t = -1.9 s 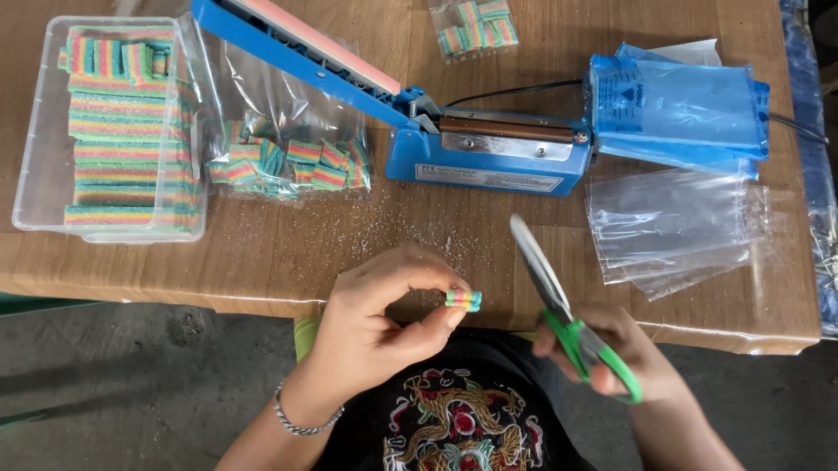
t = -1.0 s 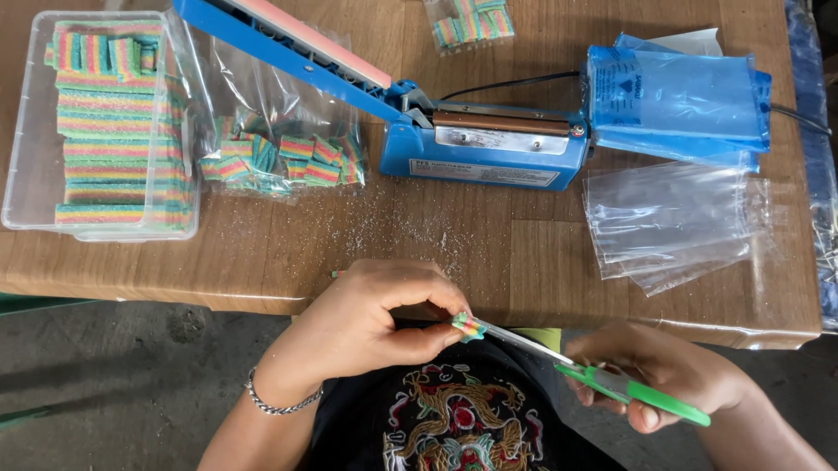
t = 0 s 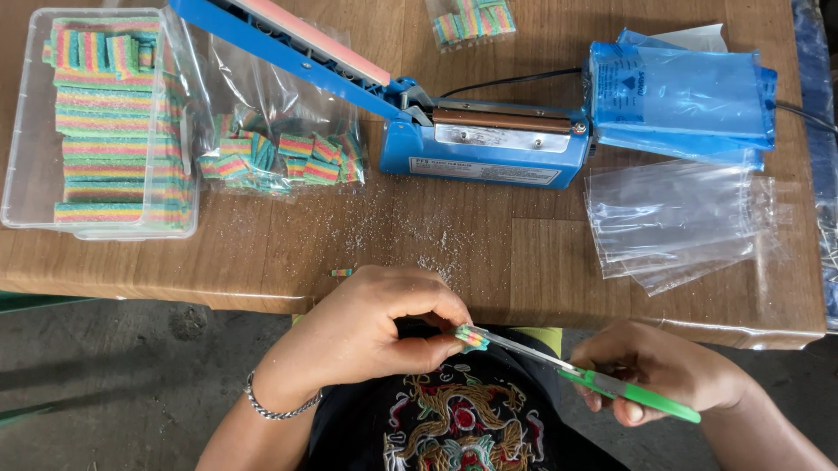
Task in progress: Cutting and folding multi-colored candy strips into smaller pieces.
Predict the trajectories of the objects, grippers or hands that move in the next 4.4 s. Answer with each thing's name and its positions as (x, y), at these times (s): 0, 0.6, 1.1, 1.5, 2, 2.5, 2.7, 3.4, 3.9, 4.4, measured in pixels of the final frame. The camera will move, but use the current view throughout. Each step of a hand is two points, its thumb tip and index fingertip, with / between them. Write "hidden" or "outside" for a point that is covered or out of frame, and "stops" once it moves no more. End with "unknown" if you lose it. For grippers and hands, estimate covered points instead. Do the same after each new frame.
green-handled scissors: (584, 375) (584, 380) (595, 342) (597, 251) (584, 256) (578, 265) (578, 264) (565, 266) (577, 245) (587, 230)
small folded rainbow candy piece: (471, 338) (472, 346) (450, 313) outside (102, 39) hidden hidden hidden hidden hidden
left hand: (461, 343)/(460, 335) (459, 350)/(464, 342) (443, 322)/(446, 318) (21, 87)/(11, 79) (94, 43)/(96, 68) (131, 49)/(106, 68) (141, 49)/(118, 62) (143, 198)/(173, 216) (21, 452)/outside outside
right hand: (611, 414)/(599, 407) (603, 417)/(600, 410) (636, 387)/(586, 373) (597, 284)/(589, 269) (570, 278)/(565, 277) (565, 287)/(558, 281) (567, 288)/(560, 282) (556, 295)/(549, 288) unknown

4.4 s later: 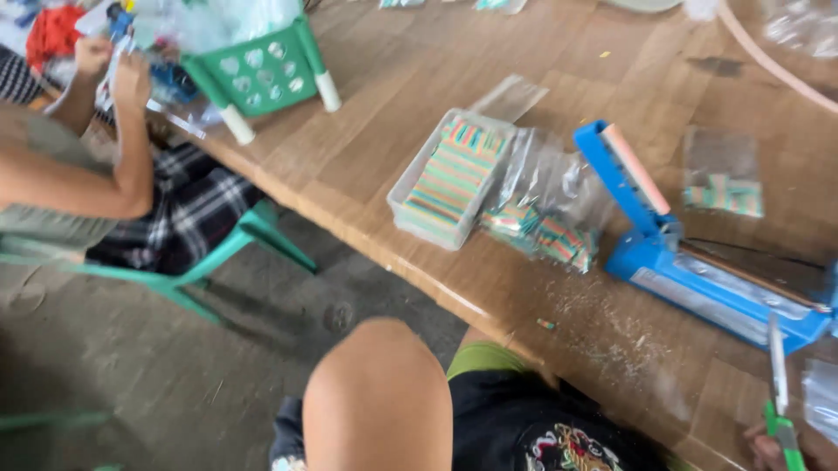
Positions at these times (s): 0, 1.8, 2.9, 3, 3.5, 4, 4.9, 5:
green-handled scissors: (780, 416) (758, 394) (748, 354) stops
rainbow candy strip: hidden hidden (637, 254) (644, 273) (673, 351) (692, 354) (686, 359) (687, 360)
left hand: (250, 327)/(237, 344) (438, 146)/(442, 149) (626, 247)/(629, 246) (669, 301)/(669, 297) (669, 373)/(680, 374) (676, 365)/(698, 343) (669, 375)/(664, 352) (666, 373)/(659, 359)
right hand: (761, 436)/(749, 438) (748, 436)/(753, 413) (654, 366)/(623, 346) (674, 350)/(636, 330) (688, 355)/(659, 340) (706, 362)/(677, 343) (680, 377)/(718, 332) (677, 379)/(731, 328)

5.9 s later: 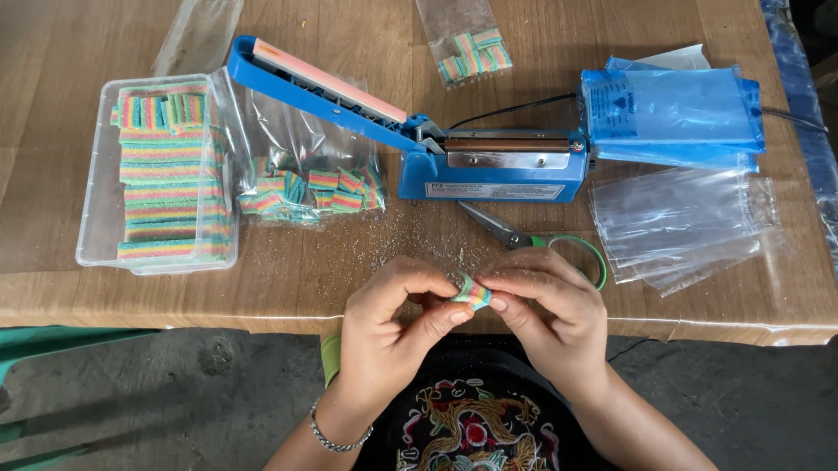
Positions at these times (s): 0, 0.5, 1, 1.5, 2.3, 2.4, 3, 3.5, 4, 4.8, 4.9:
rainbow candy strip: (471, 293) (460, 288) (467, 293) (475, 291) (468, 301) (469, 302) (472, 307) (474, 314) stops
left hand: (466, 309)/(453, 296) (453, 295)/(452, 276) (462, 304)/(455, 282) (469, 305)/(465, 279) (456, 310)/(453, 288) (456, 310)/(455, 286) (461, 317)/(455, 296) (465, 326)/(457, 309) (457, 314)/(458, 302) (470, 319)/(461, 303) (468, 319)/(461, 303)
right hand: (489, 298)/(484, 278) (479, 306)/(476, 280) (472, 312)/(470, 272) (490, 300)/(484, 275) (478, 320)/(477, 289) (478, 321)/(481, 290) (478, 324)/(480, 297) stops

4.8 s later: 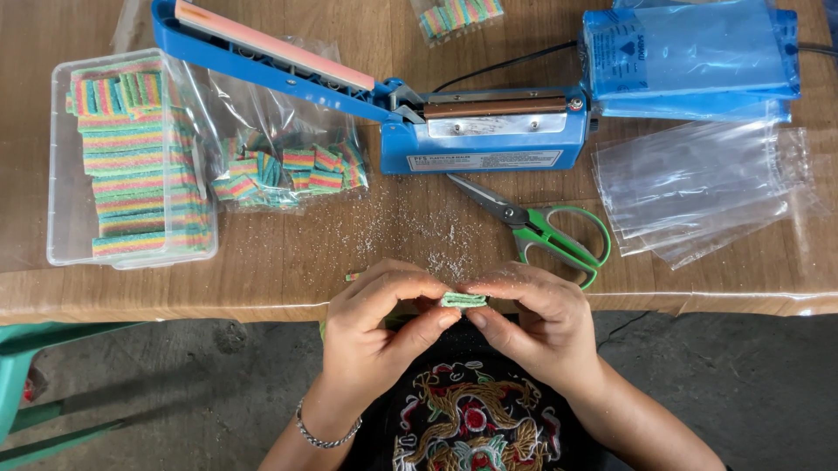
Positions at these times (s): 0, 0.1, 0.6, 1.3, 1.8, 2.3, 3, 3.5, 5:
rainbow candy strip: (463, 300) (462, 300) (461, 300) (461, 301) (463, 305) (466, 317) (466, 307) (463, 312) (399, 284)
left hand: (452, 309)/(443, 292) (450, 309)/(442, 291) (449, 308)/(441, 291) (451, 311)/(442, 291) (468, 337)/(448, 279) (470, 337)/(469, 295) (457, 317)/(448, 295) (454, 317)/(448, 301) (394, 297)/(390, 274)
right hand: (471, 313)/(466, 288) (470, 314)/(465, 288) (470, 315)/(467, 291) (470, 311)/(462, 288) (481, 309)/(470, 293) (483, 317)/(467, 305) (472, 322)/(470, 300) (470, 320)/(466, 298) (540, 280)/(546, 241)

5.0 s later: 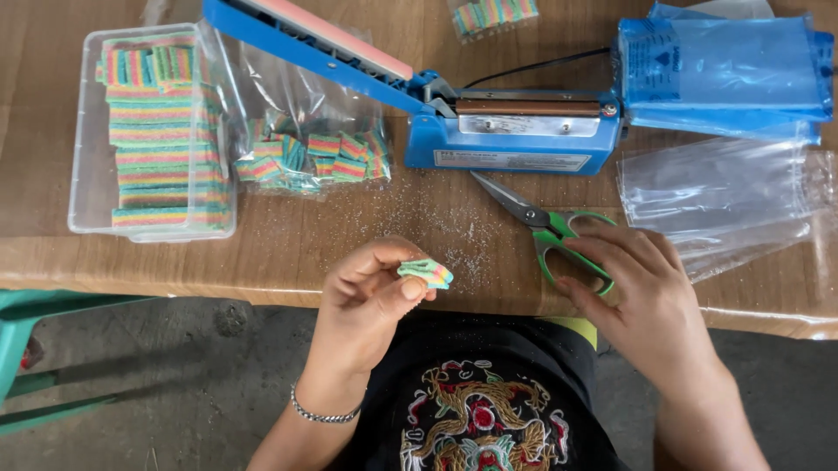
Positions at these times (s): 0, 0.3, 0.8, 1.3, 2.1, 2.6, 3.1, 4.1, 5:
green-handled scissors: (546, 224) (546, 225) (584, 254) (551, 356) (534, 360) (519, 355) (530, 346) (567, 254) (597, 357)
rainbow candy strip: (426, 273) (416, 272) (408, 266) (411, 249) (440, 282) (441, 287) (441, 283) (482, 286) (460, 271)
left hand: (420, 286)/(416, 263) (404, 284)/(414, 260) (398, 276)/(406, 261) (402, 260)/(408, 250) (429, 294)/(434, 272) (434, 299)/(431, 274) (433, 293)/(431, 270) (483, 302)/(473, 274) (458, 291)/(460, 272)
right hand: (561, 282)/(571, 243) (570, 274)/(580, 235) (607, 299)/(584, 269) (599, 403)/(554, 389) (577, 396)/(541, 391) (548, 389)/(528, 386) (546, 380)/(545, 380) (501, 301)/(511, 279) (640, 398)/(582, 386)

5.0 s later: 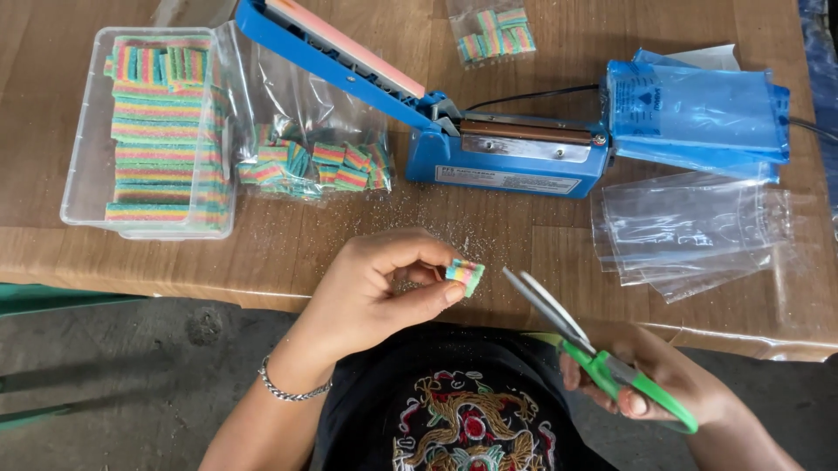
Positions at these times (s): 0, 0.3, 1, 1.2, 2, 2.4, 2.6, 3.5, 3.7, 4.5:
green-handled scissors: (592, 357) (595, 369) (581, 357) (578, 357) (597, 316) (591, 279) (613, 261) (622, 259) (628, 256) (639, 255)
rainbow candy strip: (463, 275) (485, 294) (474, 311) (477, 311) (377, 201) (179, 99) (112, 70) (100, 62) hidden hidden
left hand: (461, 293)/(463, 276) (482, 307)/(478, 301) (462, 321)/(460, 316) (465, 322)/(464, 316) (369, 212)/(371, 203) (180, 113)/(169, 114) (115, 91)/(107, 95) (88, 58)/(91, 82) (98, 137)/(107, 153) (142, 211)/(130, 211)
right hand: (629, 397)/(572, 392) (637, 406)/(592, 407) (619, 388)/(587, 393) (604, 385)/(589, 396) (616, 353)/(585, 349) (578, 316)/(582, 317) (604, 293)/(580, 290) (617, 291)/(584, 290) (620, 288)/(587, 287) (637, 283)/(593, 282)

